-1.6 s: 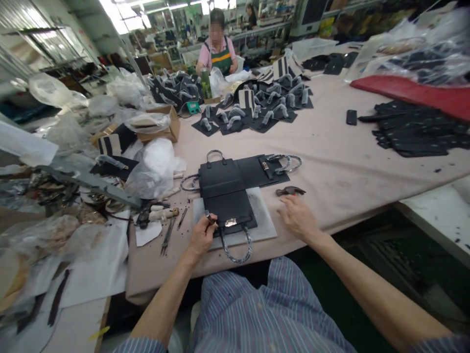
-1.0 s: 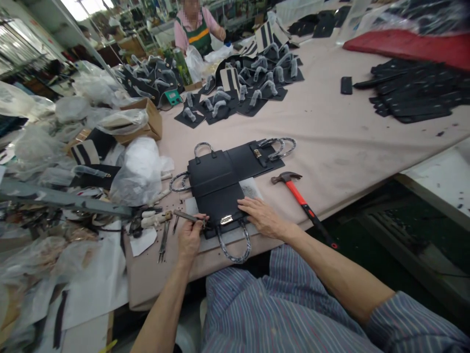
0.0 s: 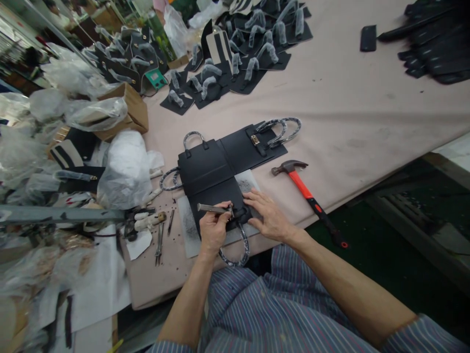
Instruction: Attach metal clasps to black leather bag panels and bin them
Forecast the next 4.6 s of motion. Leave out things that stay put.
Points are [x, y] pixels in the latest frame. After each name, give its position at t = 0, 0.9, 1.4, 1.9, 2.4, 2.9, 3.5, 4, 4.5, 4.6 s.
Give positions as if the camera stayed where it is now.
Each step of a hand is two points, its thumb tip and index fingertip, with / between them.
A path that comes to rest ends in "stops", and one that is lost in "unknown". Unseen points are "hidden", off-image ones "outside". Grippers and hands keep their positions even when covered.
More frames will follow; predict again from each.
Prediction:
wide metal pronged punch: [214, 209] [216, 210] [215, 210] [216, 208] [219, 207] [221, 211] [220, 209] [229, 206] [232, 200] [233, 200]
left hand: [228, 211]/[228, 208] [231, 213]/[229, 209] [229, 213]/[228, 208] [230, 211]/[230, 205] [231, 210]/[232, 205] [233, 213]/[234, 209] [234, 212]/[235, 209] [238, 212]/[240, 208] stops
right hand: [249, 219]/[242, 203] [251, 218]/[245, 207] [252, 218]/[247, 210] stops

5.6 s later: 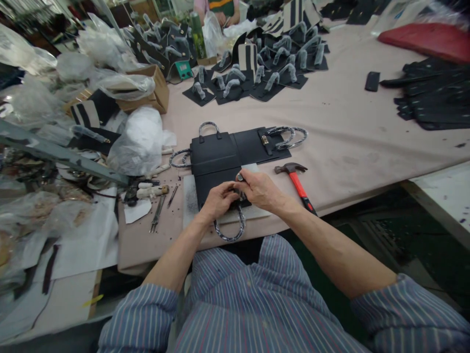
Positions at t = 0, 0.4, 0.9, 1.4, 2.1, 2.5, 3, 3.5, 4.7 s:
claw hammer with red and black handle: [301, 193] [301, 193] [301, 193] [301, 193] [301, 193] [301, 193] [303, 194] [298, 170] [301, 186]
left hand: [236, 194]/[239, 188] [212, 192]/[216, 188] [236, 195]/[239, 184] [242, 192]/[245, 189] [241, 192]/[241, 189] [241, 193]/[241, 190] stops
right hand: [237, 183]/[239, 184] [238, 183]/[241, 185] [239, 184]/[241, 186] [249, 184]/[245, 178] [278, 209]/[275, 205] [289, 205]/[287, 199] [298, 202]/[299, 198] [292, 175]/[304, 186] [299, 185]/[302, 198]

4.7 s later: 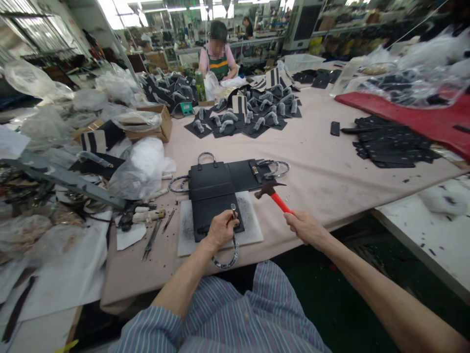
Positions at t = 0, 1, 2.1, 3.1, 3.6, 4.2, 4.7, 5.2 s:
wide metal pronged punch: [234, 214] [189, 195] [171, 216] [170, 226] stops
left hand: [235, 219]/[238, 218] [197, 196]/[197, 199] [179, 223]/[178, 227] [211, 231]/[214, 232] [198, 237]/[205, 240] [200, 236]/[208, 233] [187, 231]/[193, 227] [158, 236]/[151, 237]
right hand: [286, 212]/[289, 224] [242, 224]/[237, 216] [241, 225]/[236, 217] [232, 225]/[229, 228] [240, 227]/[238, 233] [240, 231]/[231, 219] stops

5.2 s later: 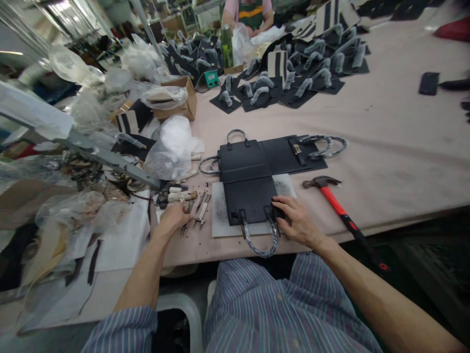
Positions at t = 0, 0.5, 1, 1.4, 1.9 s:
slim metal pronged punch: [187, 216] [186, 213] [237, 197] [239, 200] [243, 203]
left hand: [192, 216]/[185, 216] [191, 216]/[184, 216] [245, 202]/[242, 201] [244, 204]/[242, 203] [249, 209]/[247, 206]

